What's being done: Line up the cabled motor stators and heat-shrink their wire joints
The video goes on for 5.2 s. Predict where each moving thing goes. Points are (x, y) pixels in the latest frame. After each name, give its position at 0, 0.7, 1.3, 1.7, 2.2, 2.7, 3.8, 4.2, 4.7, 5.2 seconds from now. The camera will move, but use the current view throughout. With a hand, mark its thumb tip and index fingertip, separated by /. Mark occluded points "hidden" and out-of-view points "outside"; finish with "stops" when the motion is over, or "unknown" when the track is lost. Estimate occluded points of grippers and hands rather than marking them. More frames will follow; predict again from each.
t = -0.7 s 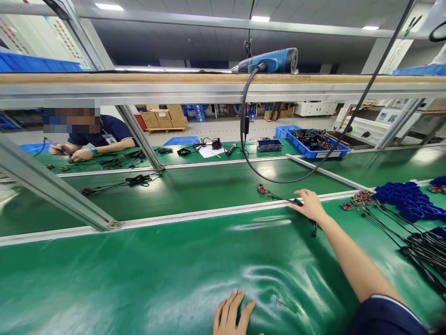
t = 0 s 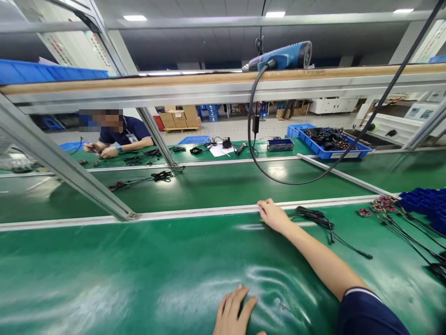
motor stator with black cable: (301, 215) (293, 233) (299, 240) (299, 240) (306, 248) (317, 254) (316, 257) (314, 260) (324, 274) (320, 268)
motor stator with black cable: (302, 211) (287, 226) (292, 229) (298, 220) (299, 225) stops
right hand: (261, 208)/(258, 204) (323, 232)/(316, 225) (328, 227)/(322, 228) (340, 220)/(332, 222) (342, 246)/(335, 247) (291, 272)/(279, 251) (292, 261)/(282, 256) (298, 271)/(285, 256) (354, 272)/(348, 267) (339, 274)/(331, 262)

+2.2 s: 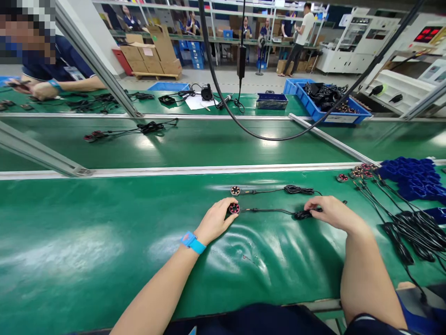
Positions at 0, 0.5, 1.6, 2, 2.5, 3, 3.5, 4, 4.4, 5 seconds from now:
motor stator with black cable: (277, 211) (286, 217) (285, 219) (283, 221) (289, 232) (287, 227) (287, 232) stops
motor stator with black cable: (273, 191) (273, 191) (273, 191) (273, 191) (273, 191) (273, 191) (273, 191) (280, 197) (281, 207) (284, 207)
left hand: (235, 215)/(238, 204) (242, 225)/(243, 214) (247, 231)/(247, 221) (243, 240)/(240, 236) (246, 243)/(242, 239) (248, 237)/(245, 241) (246, 232)/(243, 231) (241, 201)/(240, 198) (243, 209)/(241, 202) (241, 215)/(240, 204)
right hand: (312, 210)/(306, 211) (256, 232)/(247, 213) (259, 222)/(251, 218) (264, 231)/(254, 217) (317, 232)/(313, 227) (303, 234)/(299, 223) (301, 229)/(303, 227) (315, 197)/(310, 194) (279, 210)/(273, 194) (247, 202)/(246, 205)

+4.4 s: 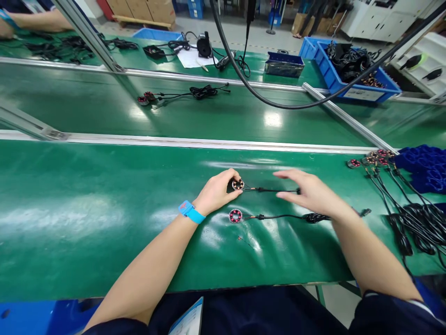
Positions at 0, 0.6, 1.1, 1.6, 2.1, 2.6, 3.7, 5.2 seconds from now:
motor stator with black cable: (181, 96) (181, 96) (181, 96) (181, 96) (181, 96) (181, 80) (172, 101) (250, 175)
motor stator with black cable: (183, 93) (183, 93) (183, 93) (183, 93) (183, 93) (185, 78) (178, 100) (250, 161)
left hand: (240, 190)/(239, 182) (238, 196)/(237, 185) (240, 211)/(235, 207) (205, 186)/(201, 184) (219, 191)/(212, 195) (214, 190)/(208, 194) (191, 173)/(190, 168) (206, 177)/(209, 163)
right hand: (281, 195)/(275, 177) (246, 183)/(244, 186) (254, 197)/(247, 195) (261, 183)/(257, 180) (211, 129)/(211, 126) (185, 107)/(190, 103) (202, 153)/(206, 148) (296, 175)/(291, 157)

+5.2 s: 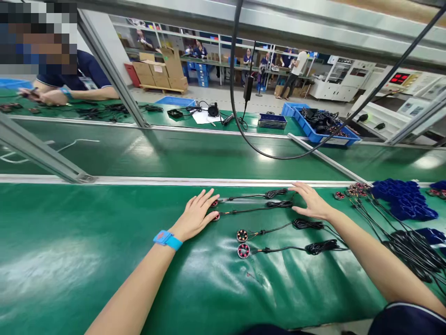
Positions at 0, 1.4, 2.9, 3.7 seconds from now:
motor stator with black cable: (256, 208) (280, 222) stops
motor stator with black cable: (255, 196) (285, 211) (284, 211) (280, 209)
left hand: (216, 212)/(218, 199) (247, 226)/(243, 221) (247, 213)/(247, 208) (238, 206)/(244, 198)
right hand: (294, 206)/(287, 191) (252, 212)/(249, 216) (255, 213)/(246, 200) (249, 206)/(249, 207)

